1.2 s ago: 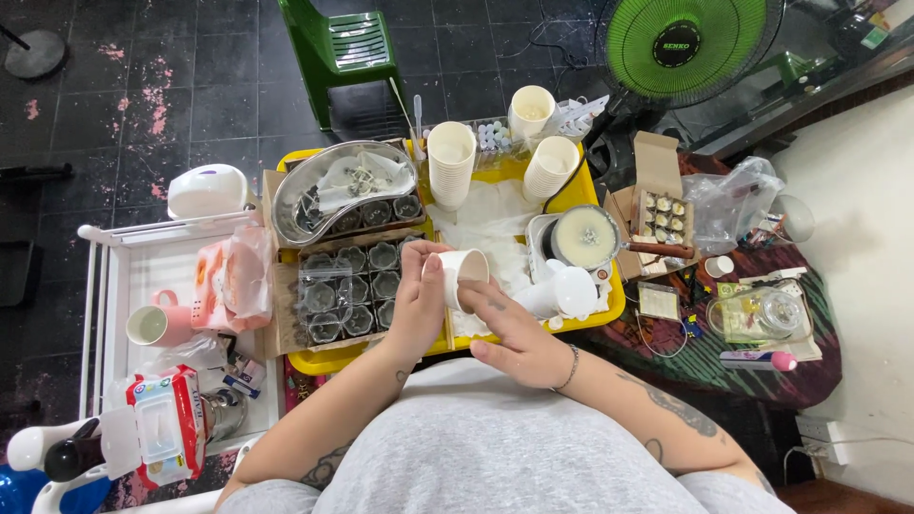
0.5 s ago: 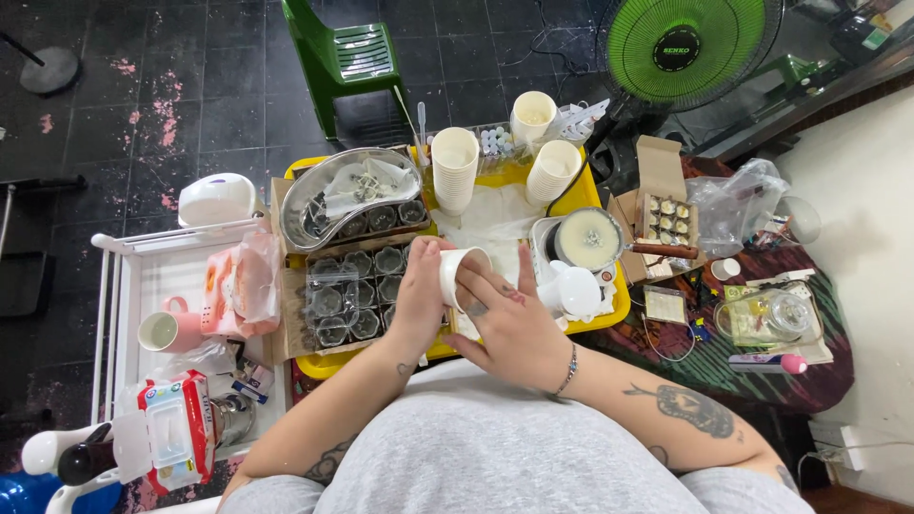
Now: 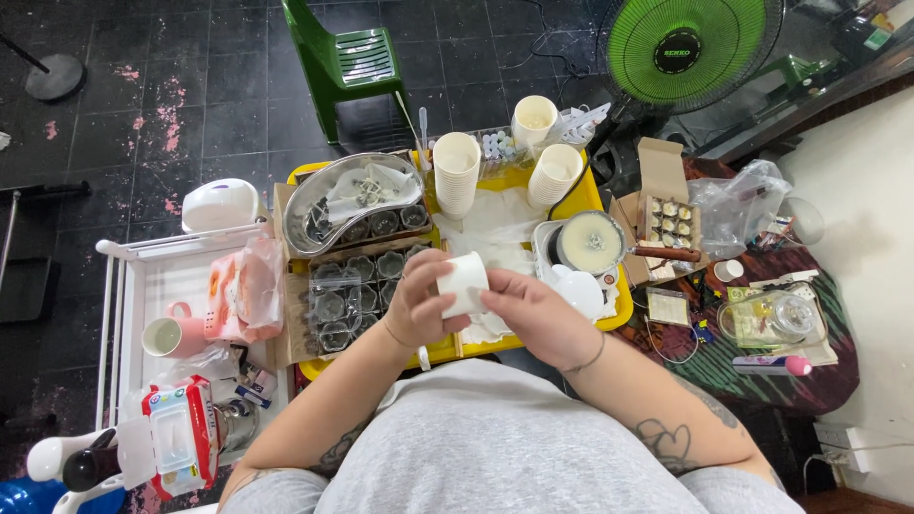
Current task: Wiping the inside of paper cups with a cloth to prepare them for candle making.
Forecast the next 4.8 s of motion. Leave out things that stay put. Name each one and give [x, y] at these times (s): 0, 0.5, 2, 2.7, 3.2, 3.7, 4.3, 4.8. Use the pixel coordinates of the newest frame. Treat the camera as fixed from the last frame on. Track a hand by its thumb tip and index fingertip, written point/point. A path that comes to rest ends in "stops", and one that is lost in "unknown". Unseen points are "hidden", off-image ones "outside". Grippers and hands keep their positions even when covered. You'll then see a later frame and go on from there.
small white cup: [463, 284] [463, 309] [470, 299] [469, 304] [462, 280] [473, 272] [511, 309] [507, 317]
white wiping cloth: hidden hidden hidden hidden hidden [515, 283] [510, 265] [514, 269]
left hand: [471, 322]/[451, 297] [457, 263]/[475, 288] [460, 258]/[486, 300] [460, 263]/[481, 301] [434, 245]/[461, 255] [484, 308]/[455, 256] [511, 344]/[473, 246] [505, 351]/[472, 255]
right hand: [484, 299]/[459, 284] [473, 342]/[454, 316] [494, 323]/[489, 312] [504, 318]/[479, 314] [494, 320]/[469, 292] [510, 305]/[489, 280] [530, 279]/[520, 265] [540, 275]/[521, 273]

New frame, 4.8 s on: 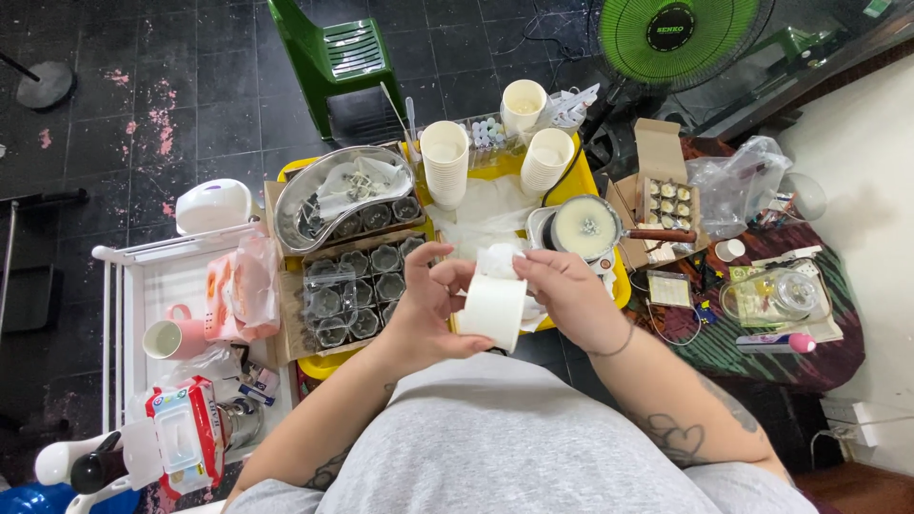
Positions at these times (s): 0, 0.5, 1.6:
small white cup: [491, 310] [479, 312] [476, 288]
white wiping cloth: [498, 261] [474, 293] [492, 241]
left hand: [489, 344]/[454, 249] [486, 333]/[493, 264] [467, 295]/[452, 232]
right hand: [524, 267]/[506, 265] [494, 308]/[471, 293] [502, 272]/[504, 252]

